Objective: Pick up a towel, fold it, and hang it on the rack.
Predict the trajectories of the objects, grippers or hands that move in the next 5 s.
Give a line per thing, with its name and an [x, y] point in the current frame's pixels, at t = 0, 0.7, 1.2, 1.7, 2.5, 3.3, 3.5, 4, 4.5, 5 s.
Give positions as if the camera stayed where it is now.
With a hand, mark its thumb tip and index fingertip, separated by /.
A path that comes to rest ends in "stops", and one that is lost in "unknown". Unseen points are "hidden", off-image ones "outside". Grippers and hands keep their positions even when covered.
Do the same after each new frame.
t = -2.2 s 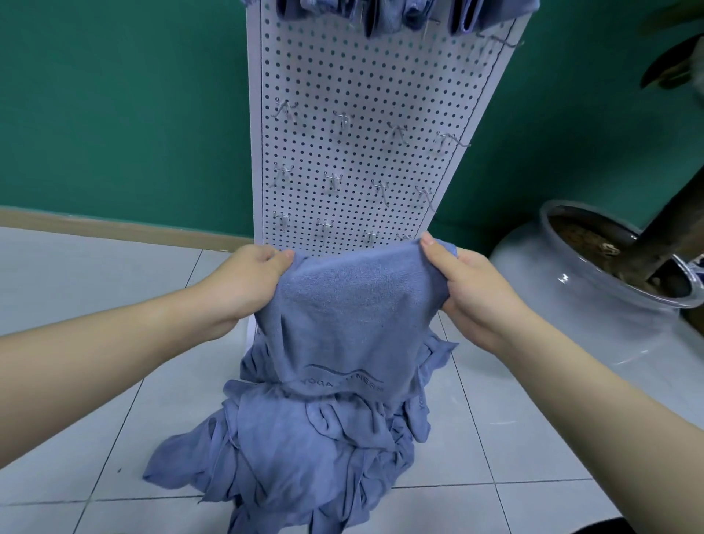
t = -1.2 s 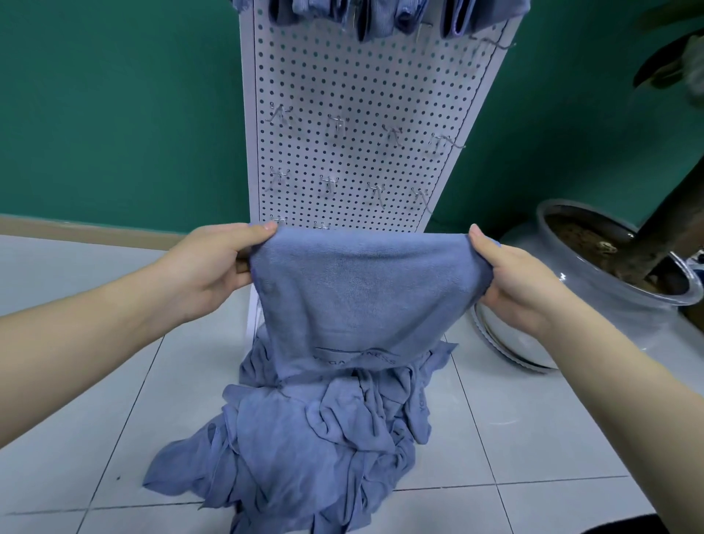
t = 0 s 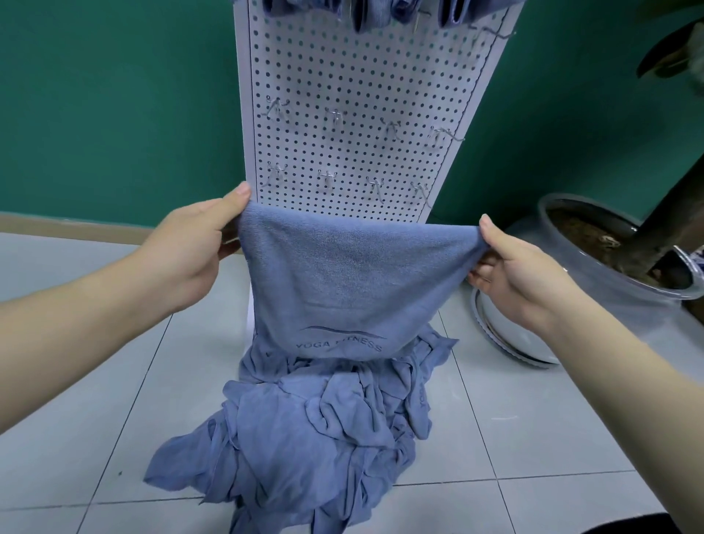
blue towel with Yoga Fitness print: [354, 281] [359, 275] [347, 307] [337, 332] [343, 336] [332, 331] [342, 316] [390, 328] [370, 337] [335, 328]
left hand: [251, 188]/[267, 210] [246, 199]/[246, 202] [252, 241]/[249, 246] [322, 264]/[313, 273] [336, 300]/[368, 291] [316, 295]/[295, 297] [326, 285]/[346, 251] [342, 276]/[293, 283] [334, 261]/[338, 254] [329, 285]/[318, 274]
right hand: [476, 218]/[456, 232] [476, 228]/[469, 226] [441, 280]/[438, 282] [378, 283]/[372, 291] [362, 282]/[345, 296] [386, 277]/[378, 282] [400, 266]/[388, 273] [441, 231]/[433, 251] [391, 249]/[378, 263] [362, 278]/[353, 302]

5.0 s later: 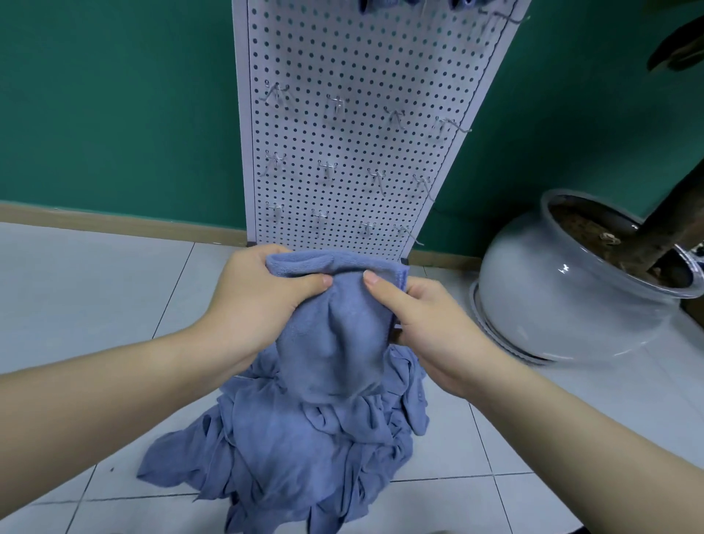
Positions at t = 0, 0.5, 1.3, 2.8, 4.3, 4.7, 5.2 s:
blue towel with Yoga Fitness print: [336, 325] [341, 323] [342, 318] [419, 222] [328, 294] [380, 238] [465, 117]
left hand: [330, 281]/[318, 269] [330, 277]/[341, 280] [379, 295]/[349, 268] [389, 351]/[368, 342] [360, 268]/[361, 241] [400, 237]/[378, 192] [483, 90]/[495, 45]
right hand: [365, 274]/[354, 298] [356, 265]/[345, 305] [362, 262]/[350, 276] [482, 135]/[436, 136] [378, 264]/[368, 202] [419, 211]/[409, 172] [520, 72]/[510, 31]

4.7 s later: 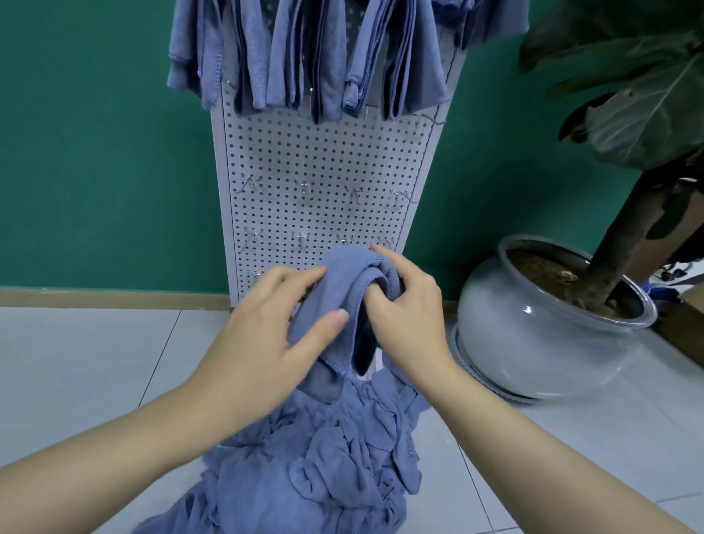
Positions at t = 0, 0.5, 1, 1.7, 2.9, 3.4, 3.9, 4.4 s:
blue towel with Yoga Fitness print: [343, 303] [411, 192] [503, 11] outside [459, 79] stops
plain blue towel: hidden hidden hidden hidden hidden [328, 453] [332, 457] [327, 337]
left hand: [345, 312]/[330, 272] [402, 191]/[405, 161] outside outside [335, 242]/[335, 223] [289, 418]/[291, 405] [315, 455]/[309, 456] [307, 268]/[307, 273]
right hand: [368, 282]/[358, 250] [428, 177]/[415, 151] outside outside [407, 236]/[402, 228] [330, 431]/[345, 416] [345, 430]/[342, 436] [332, 289]/[333, 293]

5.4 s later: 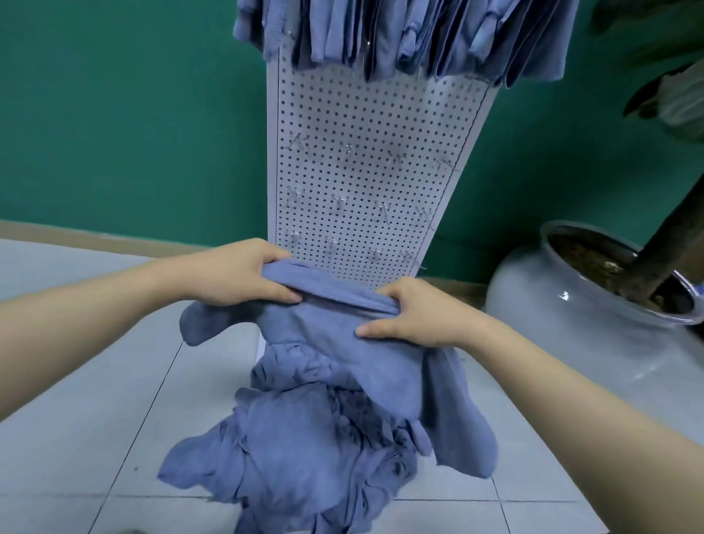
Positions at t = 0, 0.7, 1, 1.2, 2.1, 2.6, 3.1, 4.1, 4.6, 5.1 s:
plain blue towel: [357, 336] [336, 323] [325, 331] [315, 324] [316, 317] [311, 324] [340, 319] [356, 295] [341, 279] [349, 284]
left hand: [299, 298]/[291, 291] [352, 306]/[339, 316] [320, 275]/[332, 273] [327, 264]/[340, 269] [319, 260]/[330, 256] [309, 260]/[322, 250] [302, 286]/[318, 262] [272, 236]/[286, 234] [262, 209]/[273, 229] [264, 219]/[269, 222]
right hand: [353, 333]/[381, 328] [360, 263]/[349, 269] [369, 297]/[344, 285] [355, 296]/[333, 276] [350, 287]/[344, 303] [354, 298]/[355, 319] [405, 249]/[393, 268] [462, 233]/[447, 249] [447, 249]/[434, 261] [449, 241]/[436, 239]

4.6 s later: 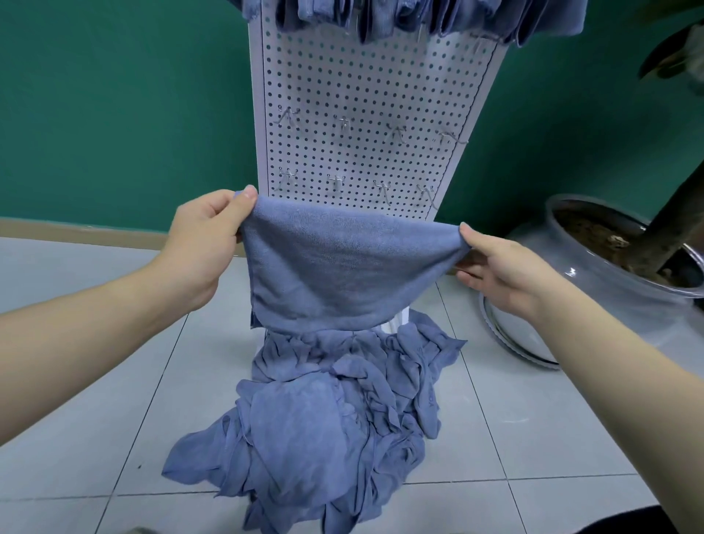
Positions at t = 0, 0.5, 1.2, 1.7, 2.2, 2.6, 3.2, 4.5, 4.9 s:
plain blue towel: [343, 264] [352, 270] [348, 258] [361, 285] [343, 310] [328, 336] [332, 330] [376, 309] [368, 294]
left hand: [252, 190]/[266, 213] [254, 201]/[260, 205] [253, 199]/[257, 201] [260, 234]/[263, 236] [251, 258]/[249, 263] [312, 262]/[308, 275] [329, 284]/[355, 280] [348, 285]/[324, 295] [332, 257]/[286, 259]
right hand: [455, 227]/[442, 241] [458, 218]/[444, 217] [458, 214]/[449, 221] [463, 236]/[472, 239] [422, 283]/[424, 284] [360, 277]/[355, 291] [355, 273]/[332, 283] [435, 216]/[427, 243] [381, 228]/[392, 259]

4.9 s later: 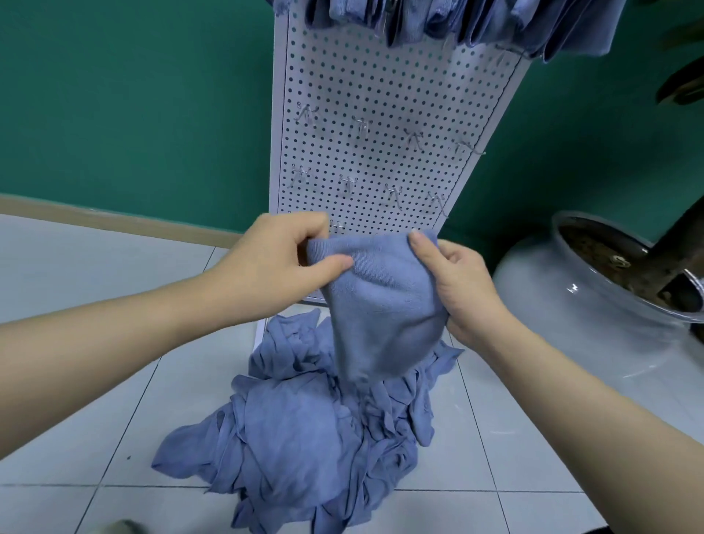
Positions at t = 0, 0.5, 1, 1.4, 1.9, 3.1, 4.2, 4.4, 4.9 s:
plain blue towel: [383, 299] [352, 307] [353, 316] [330, 306] [365, 286] [354, 277] [370, 280] [363, 284] [332, 282]
left hand: [351, 260]/[305, 259] [341, 238]/[339, 238] [352, 287]/[349, 255] [335, 263]/[333, 246] [336, 277]/[383, 259] [379, 296]/[371, 275] [365, 294]/[368, 283] [349, 296]/[360, 288] [331, 263]/[376, 253]
right hand: [401, 234]/[406, 266] [408, 241]/[392, 258] [392, 240]/[384, 268] [371, 252]/[353, 281] [393, 250]/[374, 277] [376, 218]/[359, 213] [448, 199]/[429, 203] [426, 221]/[412, 225] [368, 307]/[360, 230]

